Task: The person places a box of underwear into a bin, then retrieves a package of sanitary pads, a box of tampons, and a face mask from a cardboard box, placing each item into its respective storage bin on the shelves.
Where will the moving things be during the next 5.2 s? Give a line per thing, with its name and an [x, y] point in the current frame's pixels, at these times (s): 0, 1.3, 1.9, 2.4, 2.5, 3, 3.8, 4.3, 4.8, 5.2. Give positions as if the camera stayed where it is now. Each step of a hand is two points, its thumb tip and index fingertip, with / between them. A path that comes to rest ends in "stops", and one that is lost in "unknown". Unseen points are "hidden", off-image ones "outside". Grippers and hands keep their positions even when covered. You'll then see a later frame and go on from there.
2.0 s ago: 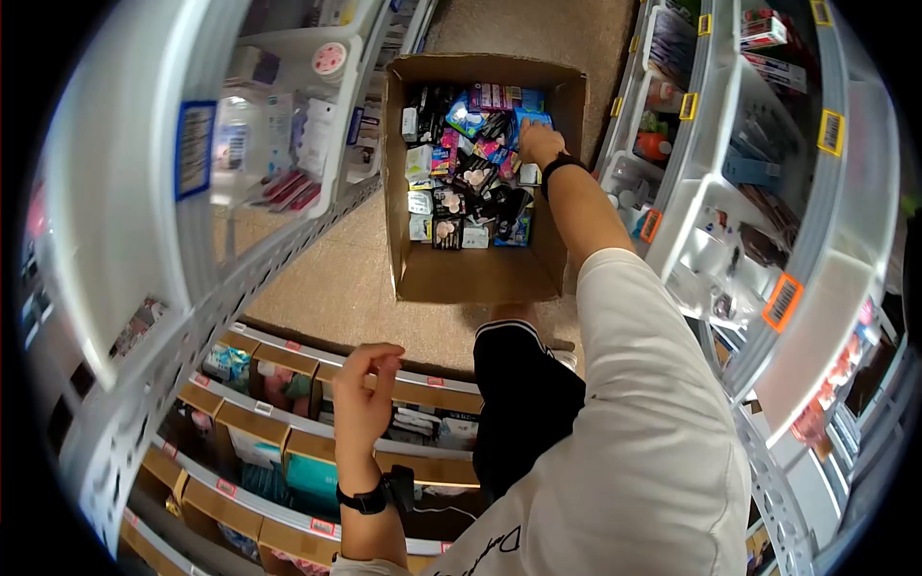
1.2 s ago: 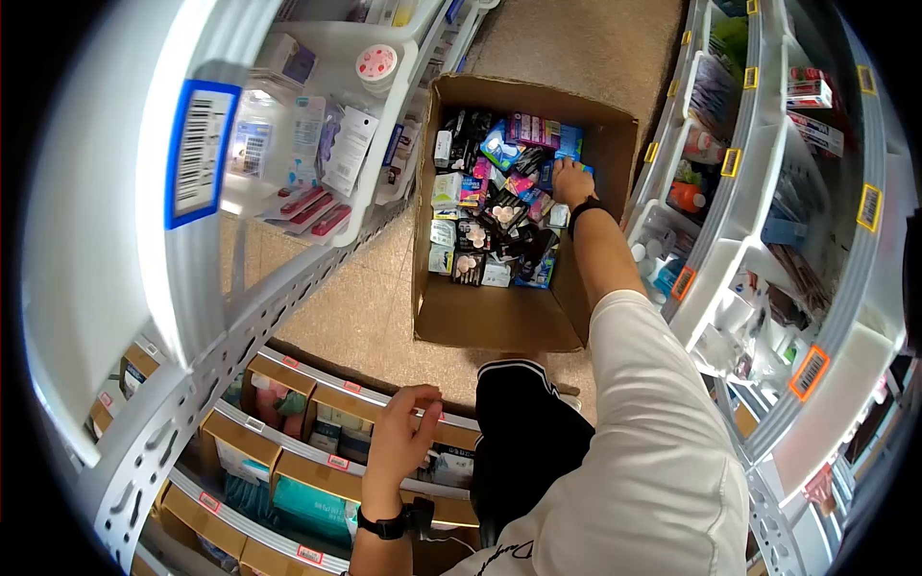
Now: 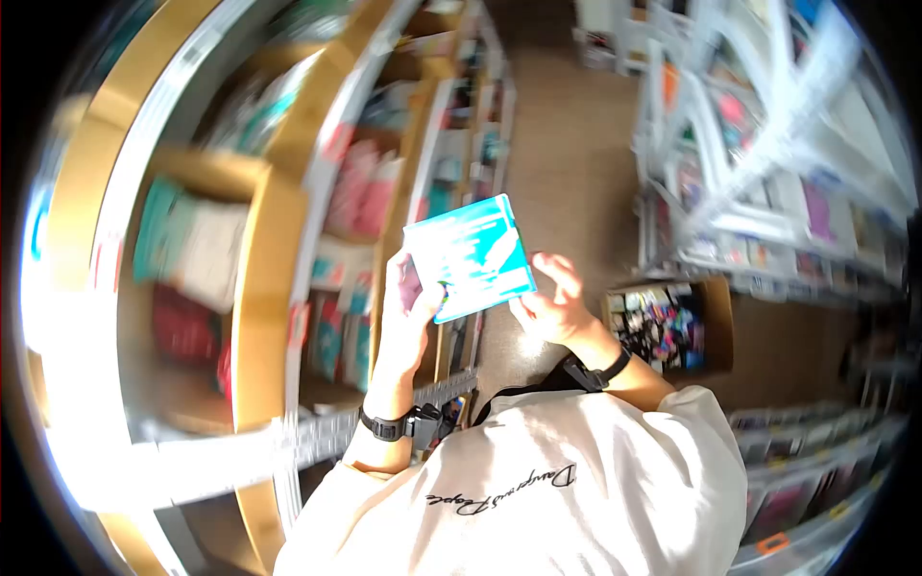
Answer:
blue Always pad box: [468, 259] outside outside [308, 568] [306, 562] [294, 513] [336, 420] [354, 459] [352, 468] [343, 492]
left hand: [440, 285]/[422, 241] outside outside outside/[294, 575] outside/[291, 566] [288, 544]/[271, 515] [316, 448]/[305, 421] [337, 484]/[331, 463] [325, 493]/[319, 474] [326, 506]/[325, 494]
right hand: [512, 291]/[512, 286] outside/[272, 571] outside [317, 563]/[287, 544] [313, 559]/[284, 540] [309, 512]/[280, 474] [359, 419]/[332, 373] [353, 454]/[331, 427] [354, 466]/[334, 433] [355, 468]/[347, 452]

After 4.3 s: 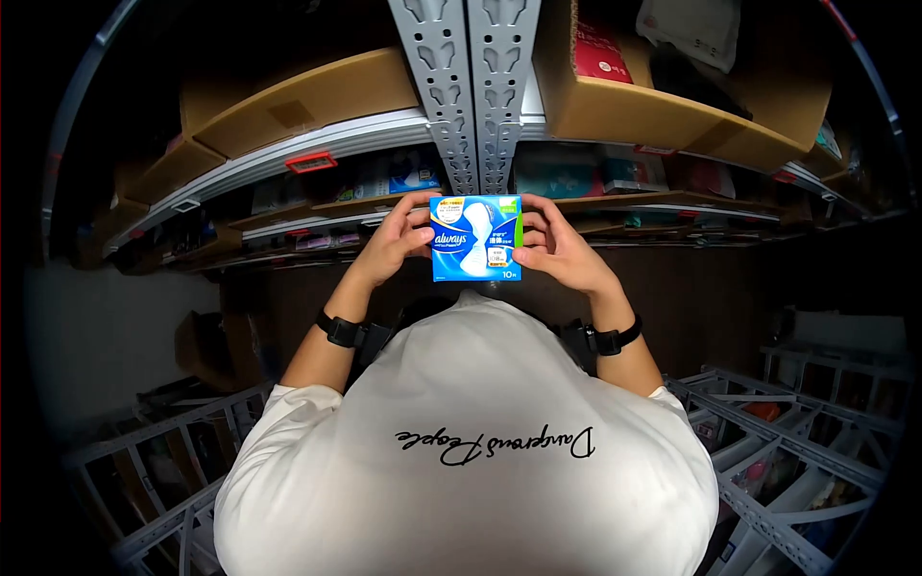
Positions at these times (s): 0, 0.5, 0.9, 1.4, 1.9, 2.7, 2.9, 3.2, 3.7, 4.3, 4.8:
blue Always pad box: [475, 238] [443, 229] [366, 208] [320, 231] [320, 264] [429, 190] [429, 174] [430, 166] hidden hidden hidden
cardboard bin of blue pad boxes and tampons: [377, 180] [377, 180] [377, 180] [365, 182] [366, 207] [363, 259] [367, 257] [364, 247] [350, 204] [360, 195] [404, 221]
left hand: [431, 227]/[440, 196] [394, 204]/[402, 176] [341, 193]/[352, 182] [295, 217]/[314, 200] [296, 263]/[321, 226] [411, 208]/[416, 164] [412, 193]/[417, 150] [416, 180]/[422, 141] [309, 240]/[315, 220] [335, 240]/[341, 239] [522, 334]/[525, 335]
right hand: [514, 253]/[517, 196] [470, 244]/[487, 190] [421, 219]/[431, 198] [381, 210]/[405, 195] [383, 260]/[399, 251] [382, 313]/[403, 308] [385, 312]/[406, 306] [388, 305]/[410, 300] [380, 238]/[401, 232] [382, 222]/[403, 208] [532, 364]/[542, 362]

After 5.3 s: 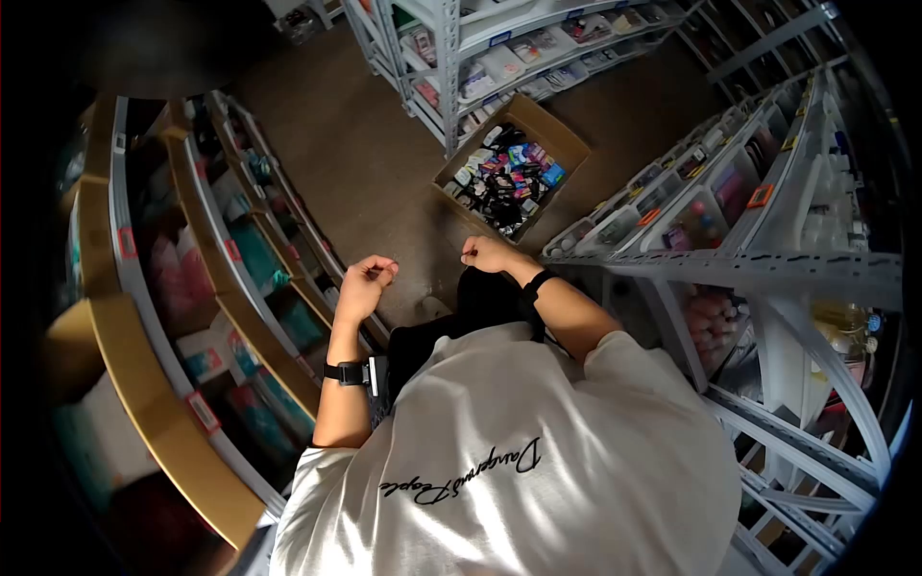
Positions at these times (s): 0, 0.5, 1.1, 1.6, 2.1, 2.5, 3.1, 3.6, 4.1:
white and green ABC pad pack: hidden [491, 135] [485, 147] [503, 126] [400, 90] [252, 407] outside outside outside
left hand: [394, 265]/[394, 266] [441, 214]/[434, 201] [450, 198]/[451, 176] [451, 184]/[448, 170] [384, 105]/[368, 88] [287, 428]/[220, 426] outside outside outside
right hand: [460, 255]/[465, 248] [500, 156]/[506, 149] [490, 138]/[494, 131] [507, 134]/[514, 137] [414, 86]/[405, 67] [278, 393]/[228, 348] outside outside outside

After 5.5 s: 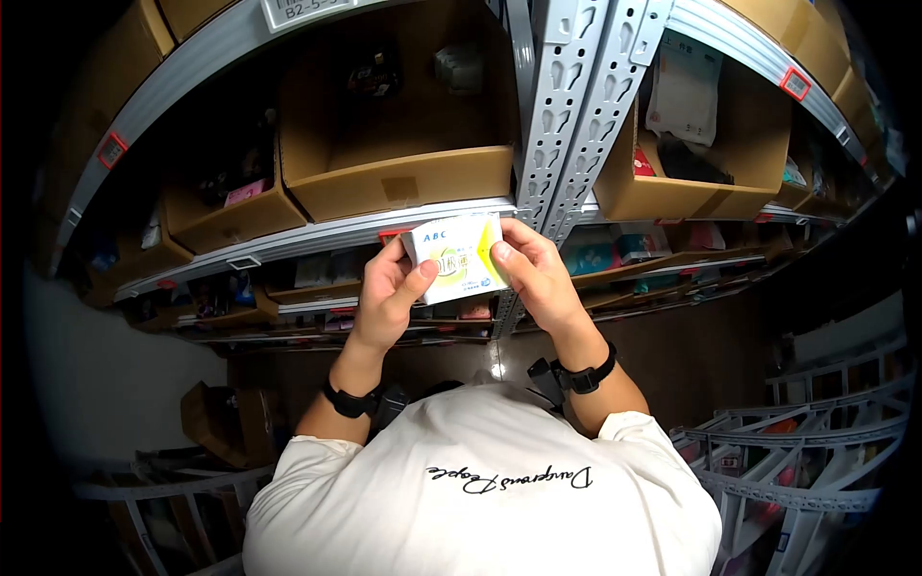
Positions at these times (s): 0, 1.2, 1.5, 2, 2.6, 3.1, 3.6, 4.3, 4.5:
white and green ABC pad pack: [457, 258] [689, 266] [692, 293] [660, 313] [574, 308] [438, 314] [370, 332] [383, 349] [364, 339]
left hand: [430, 261]/[438, 229] [679, 263]/[670, 249] [686, 283]/[677, 283] [655, 304]/[648, 305] [556, 299]/[554, 296] [410, 314]/[409, 316] [348, 331]/[346, 333] [361, 358]/[362, 352] [349, 349]/[353, 337]
right hand: [496, 242]/[475, 227] [716, 267]/[701, 249] [715, 294]/[704, 279] [681, 308]/[672, 293] [593, 303]/[586, 284] [456, 305]/[454, 287] [379, 337]/[382, 310] [397, 354]/[399, 328] [379, 347]/[380, 325]

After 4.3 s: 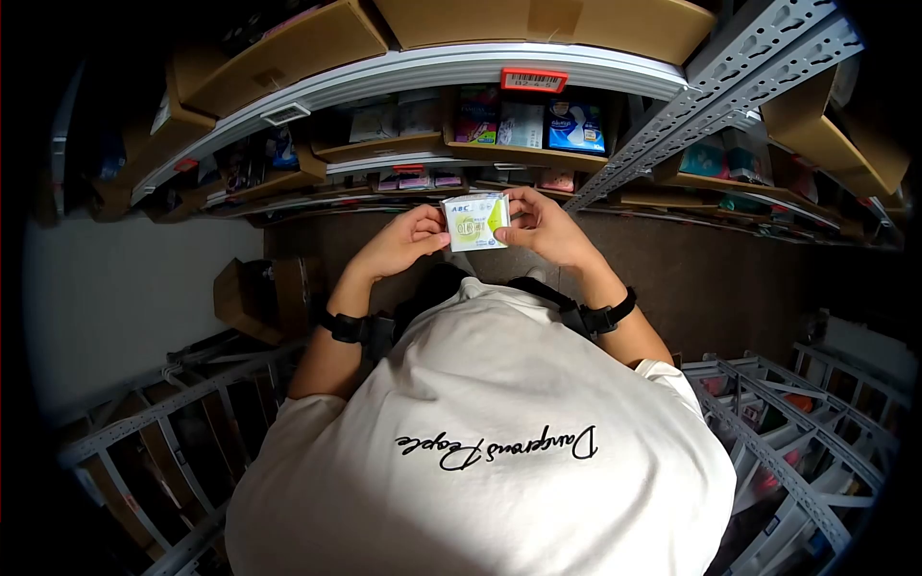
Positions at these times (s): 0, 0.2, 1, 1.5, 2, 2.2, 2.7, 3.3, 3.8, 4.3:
white and green ABC pad pack: [477, 222] [450, 208] [390, 173] [450, 189] [444, 204] [431, 216] [462, 236] [515, 175] [518, 181] [519, 167]
cardboard bin of pink, yellow and grey packs: [533, 183] [533, 183] [533, 183] [533, 183] [533, 183] [527, 157] [519, 175] [510, 177] stops
left hand: [446, 233]/[447, 224] [432, 221]/[436, 204] [382, 181]/[394, 174] [437, 189]/[452, 190] [436, 199]/[449, 200] [422, 212]/[436, 215] [458, 239]/[463, 231] [479, 215]/[483, 205] [479, 214]/[483, 208] [478, 217]/[480, 212]
right hand: [497, 231]/[499, 196] [473, 219]/[475, 190] [405, 178]/[411, 164] [460, 194]/[465, 182] [456, 209]/[462, 199] [493, 197]/[508, 186] [503, 217]/[508, 213] [524, 175]/[529, 161] [529, 178]/[527, 169] [509, 194]/[521, 176]

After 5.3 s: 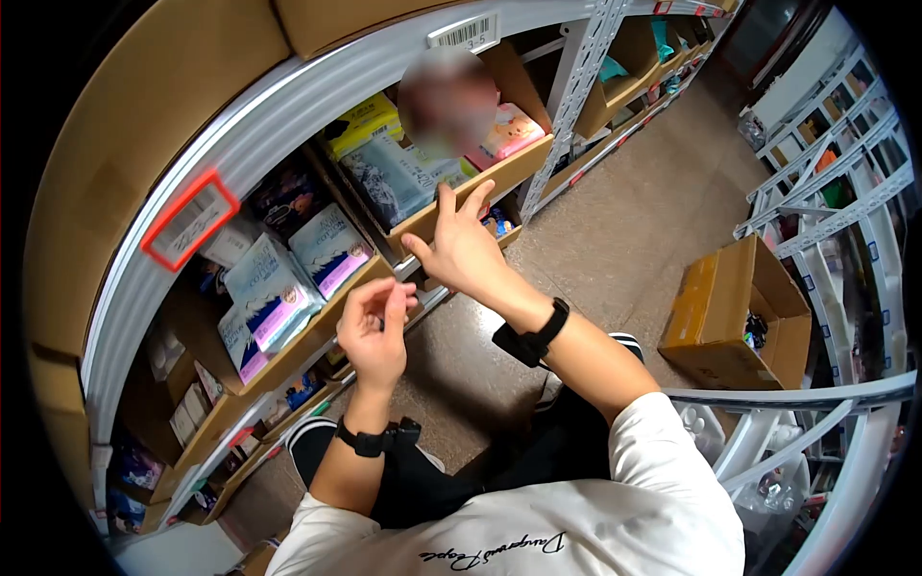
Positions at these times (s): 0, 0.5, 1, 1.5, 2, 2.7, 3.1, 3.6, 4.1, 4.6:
pink and purple Tampax box: hidden hidden [754, 363] [754, 363] [754, 363] [754, 363] [754, 363] [751, 368] [834, 314] hidden
cardboard bin of pink, yellow and grey packs: [429, 151] [450, 164] [450, 164] hidden hidden hidden hidden hidden hidden hidden
left hand: [396, 288]/[392, 277] [436, 238]/[439, 227] [823, 52]/[814, 59] unknown
right hand: [410, 236]/[455, 182] [469, 247]/[497, 185] [829, 181]/[808, 182] [877, 180]/[864, 191] [872, 193]/[865, 207] [821, 306]/[814, 322] [793, 332]/[788, 342] [751, 356]/[753, 355] [835, 313]/[836, 321] unknown

